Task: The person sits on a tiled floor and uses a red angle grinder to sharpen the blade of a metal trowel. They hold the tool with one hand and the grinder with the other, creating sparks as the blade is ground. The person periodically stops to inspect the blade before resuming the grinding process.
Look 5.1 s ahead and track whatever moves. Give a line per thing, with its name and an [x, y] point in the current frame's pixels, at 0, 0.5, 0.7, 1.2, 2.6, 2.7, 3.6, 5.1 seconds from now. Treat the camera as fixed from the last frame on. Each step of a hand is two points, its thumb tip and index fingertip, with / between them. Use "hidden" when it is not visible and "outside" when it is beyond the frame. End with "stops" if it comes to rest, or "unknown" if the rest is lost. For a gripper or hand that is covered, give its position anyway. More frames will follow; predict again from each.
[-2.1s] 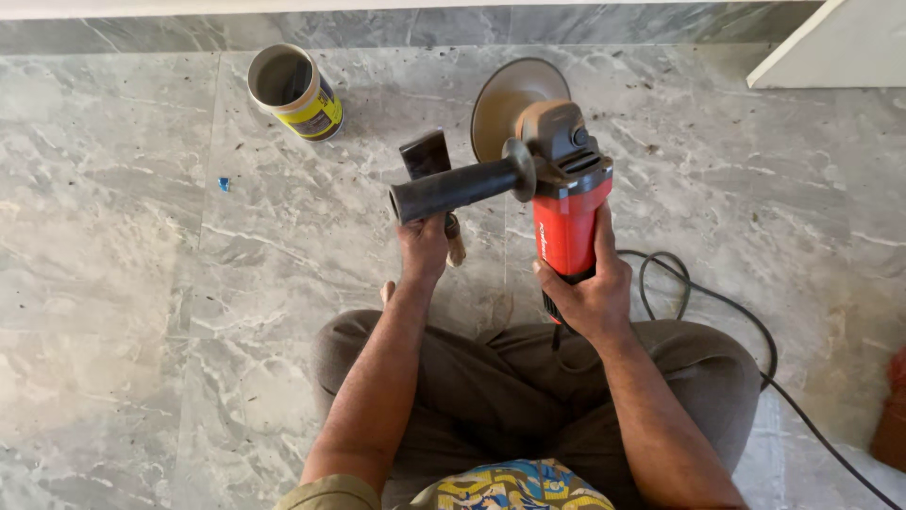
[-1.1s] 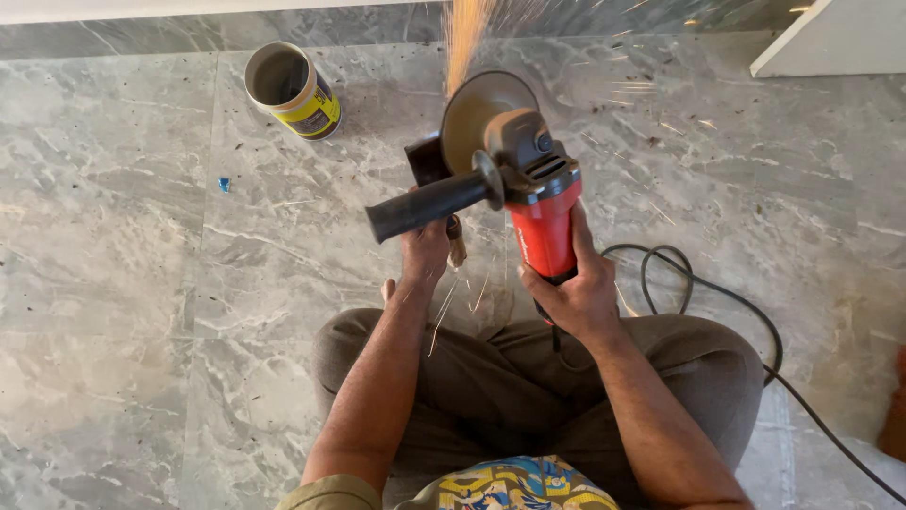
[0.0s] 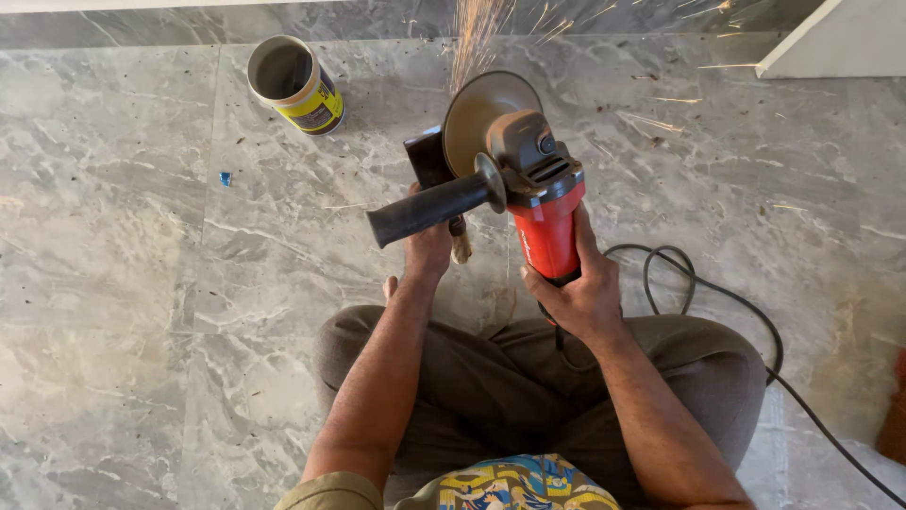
red angle grinder: [539, 197] [547, 196] [545, 196] [522, 206] [523, 201] [532, 197] [584, 174] [570, 179]
metal trowel blade with wooden handle: [430, 170] [435, 170] [436, 171] [457, 231] [431, 175] [432, 170] [410, 167] [241, 112]
left hand: [446, 199]/[439, 186] [448, 195]/[443, 183] [452, 197]/[442, 183] [455, 199]/[449, 186] [446, 207]/[433, 188] [447, 205]/[440, 192] [423, 189]/[425, 186] [241, 120]/[232, 115]
right hand: [528, 270]/[577, 196] [533, 271]/[582, 200] [531, 270]/[582, 196] [516, 278]/[562, 203] [514, 273]/[563, 199] [518, 270]/[568, 197] [552, 253]/[619, 188] [542, 251]/[596, 183]

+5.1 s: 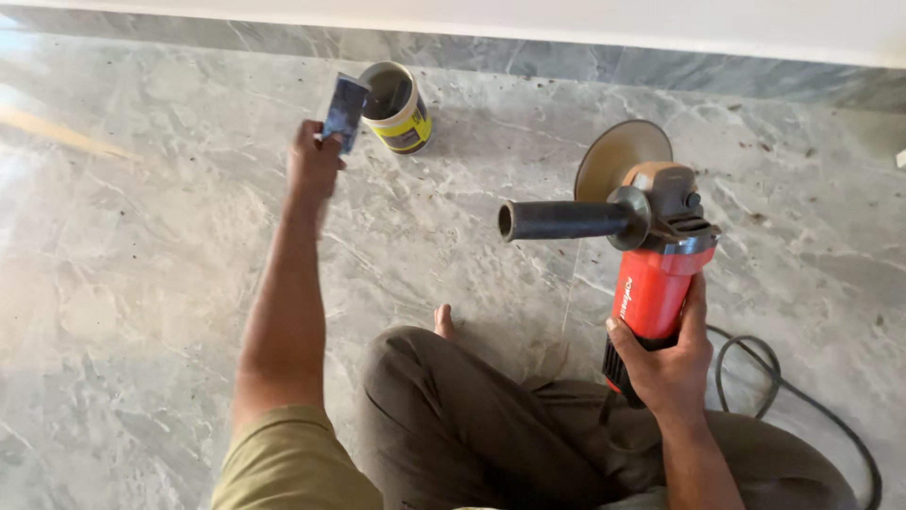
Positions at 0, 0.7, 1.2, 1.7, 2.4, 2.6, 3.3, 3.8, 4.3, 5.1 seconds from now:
red angle grinder: [661, 251] [690, 249] [656, 262] [625, 269] [632, 268] [627, 272] [625, 273] [626, 270] [629, 271] [651, 265]
metal trowel blade with wooden handle: [341, 125] [495, 193] [541, 208] [532, 219] [537, 217] [530, 221] [532, 234] [528, 221] [529, 221] [532, 214]
left hand: [339, 133]/[332, 126] [500, 208]/[499, 200] [536, 245]/[536, 232] [541, 251]/[537, 227] [545, 252]/[545, 234] [542, 251]/[538, 226] [549, 251]/[548, 228] [541, 248]/[539, 226] [542, 250]/[537, 224] [540, 233]/[542, 215]
right hand: [614, 320]/[690, 261] [627, 321]/[717, 265] [609, 334]/[694, 277] [591, 339]/[668, 278] [593, 337]/[670, 278] [591, 338]/[667, 279] [591, 341]/[668, 281] [590, 338]/[665, 278] [592, 338]/[668, 278] [608, 335]/[687, 279]

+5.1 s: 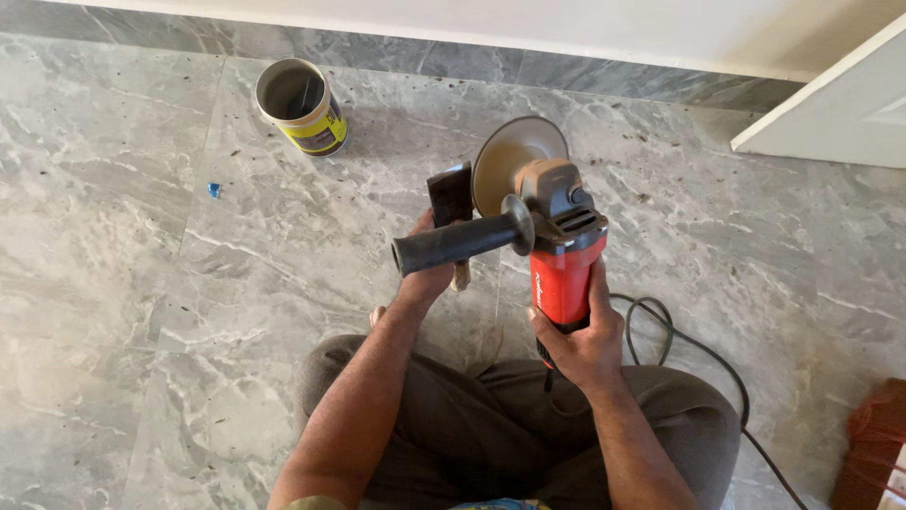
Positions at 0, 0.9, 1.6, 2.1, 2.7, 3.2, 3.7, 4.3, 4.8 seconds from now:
red angle grinder: [562, 242] [550, 245] [561, 243] [539, 250] [542, 248] [597, 225] [589, 226] stops
metal trowel blade with wooden handle: [453, 207] [449, 209] [449, 207] [445, 216] [441, 211] [411, 193] [240, 99] [203, 105] [259, 141]
left hand: [463, 224]/[463, 207] [457, 232]/[455, 211] [456, 225]/[459, 207] [464, 234]/[457, 210] [447, 232]/[445, 210] [418, 208]/[424, 193] [227, 105]/[234, 87] [258, 92]/[254, 91] [249, 143]/[250, 134]
right hand: [533, 310]/[592, 250] [528, 312]/[583, 249] [533, 311]/[593, 250] [522, 319]/[574, 252] [521, 314]/[576, 250] [557, 294]/[625, 238] [551, 292]/[606, 237] [547, 298]/[601, 242] [544, 297]/[600, 239]

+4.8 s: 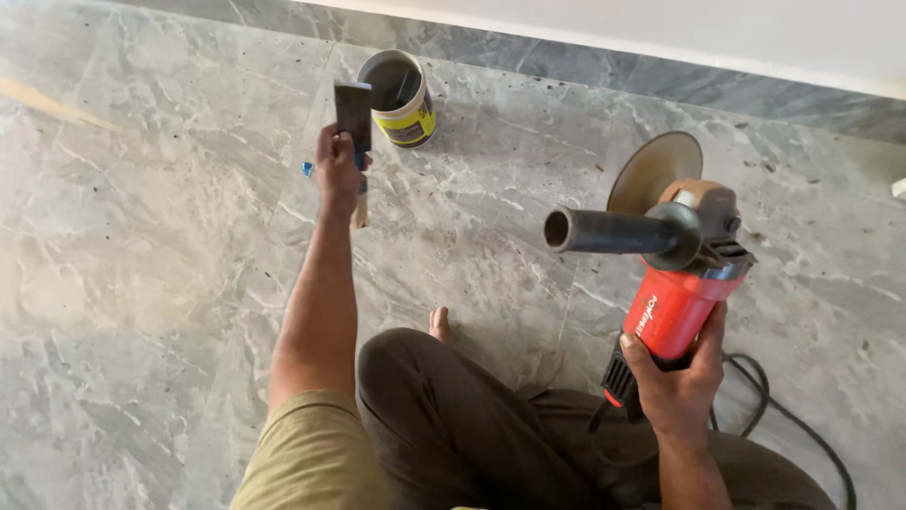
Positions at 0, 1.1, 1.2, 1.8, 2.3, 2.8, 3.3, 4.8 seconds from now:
red angle grinder: [691, 272] [679, 290] [664, 291] [647, 286] [620, 291] [708, 275] [668, 276] [636, 284]
metal trowel blade with wooden handle: [355, 127] [522, 213] [531, 215] [536, 225] [515, 232] [511, 216] [539, 209] [523, 222]
left hand: [346, 128]/[348, 120] [525, 235]/[526, 213] [537, 229]/[539, 213] [537, 252]/[541, 231] [531, 257]/[525, 225] [518, 239]/[523, 232] [535, 250]/[546, 241] [519, 260]/[520, 243]
right hand: [626, 336]/[707, 284] [621, 355]/[716, 307] [614, 359]/[701, 307] [602, 355]/[684, 303] [586, 360]/[662, 304] [642, 343]/[744, 299] [620, 350]/[710, 300] [595, 350]/[677, 300]

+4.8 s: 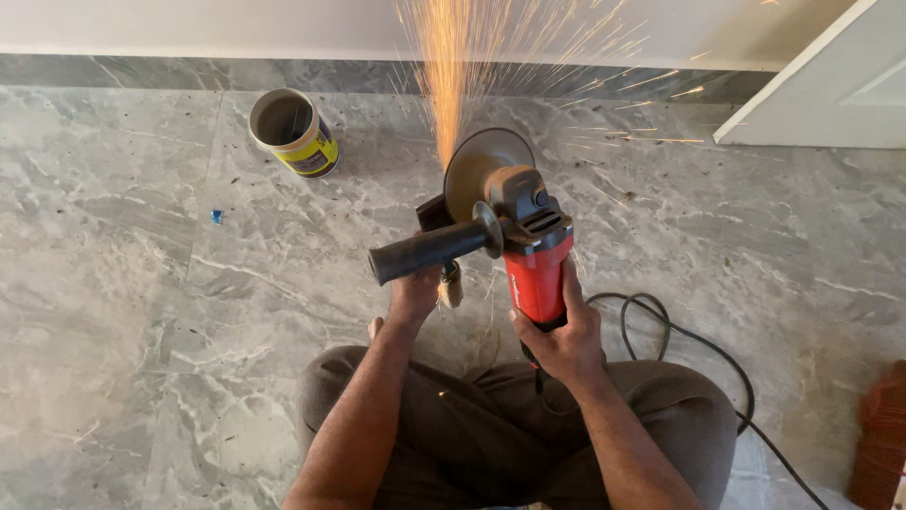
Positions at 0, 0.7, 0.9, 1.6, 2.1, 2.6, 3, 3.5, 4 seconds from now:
red angle grinder: [532, 246] [545, 239] [539, 241] [526, 249] [606, 222] [592, 220] [553, 229] [551, 226] [534, 232]
metal trowel blade with wooden handle: [436, 221] [448, 216] [446, 220] [433, 228] [436, 225] [463, 232] [470, 243] [466, 240] [461, 246]
left hand: [441, 256]/[438, 240] [452, 252]/[455, 244] [453, 257]/[453, 242] [440, 255]/[437, 235] [439, 242]/[442, 229] [466, 253]/[470, 240] [472, 259]/[478, 248] [469, 260]/[474, 249] [465, 259]/[469, 248]
right hand: [514, 313]/[566, 252] [523, 309]/[577, 246] [519, 312]/[571, 247] [511, 318]/[561, 255] [564, 293]/[634, 239] [557, 295]/[624, 235] [531, 304]/[589, 242] [526, 303]/[587, 242] [517, 312]/[573, 247]

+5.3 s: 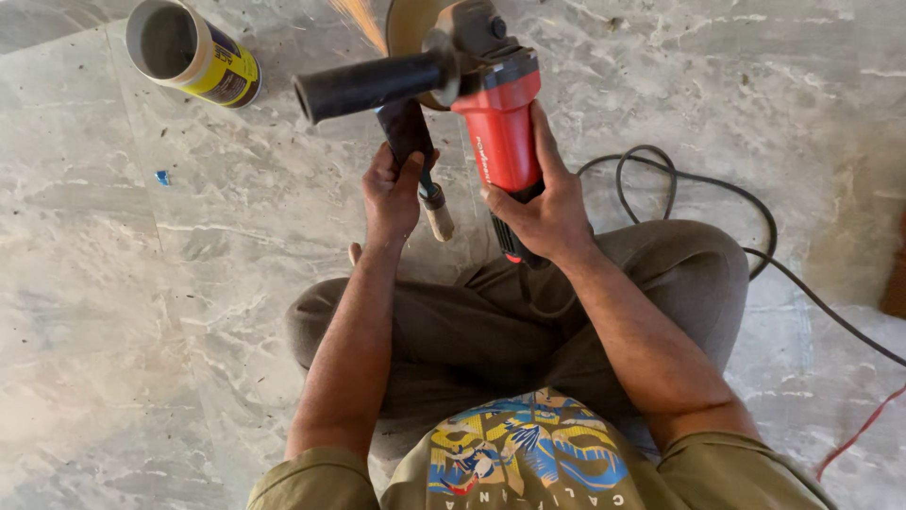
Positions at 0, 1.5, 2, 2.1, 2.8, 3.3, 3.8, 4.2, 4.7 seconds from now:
red angle grinder: [491, 89] [497, 88] [475, 101] [472, 103] [474, 101] [470, 107] [517, 80] [516, 76] [507, 84]
right hand: [486, 190]/[538, 97] [487, 191]/[543, 99] [476, 201]/[525, 109] [473, 202]/[521, 110] [472, 201]/[523, 109] [470, 206]/[520, 116] [498, 179]/[562, 90] [499, 179]/[564, 86] [495, 183]/[553, 91]

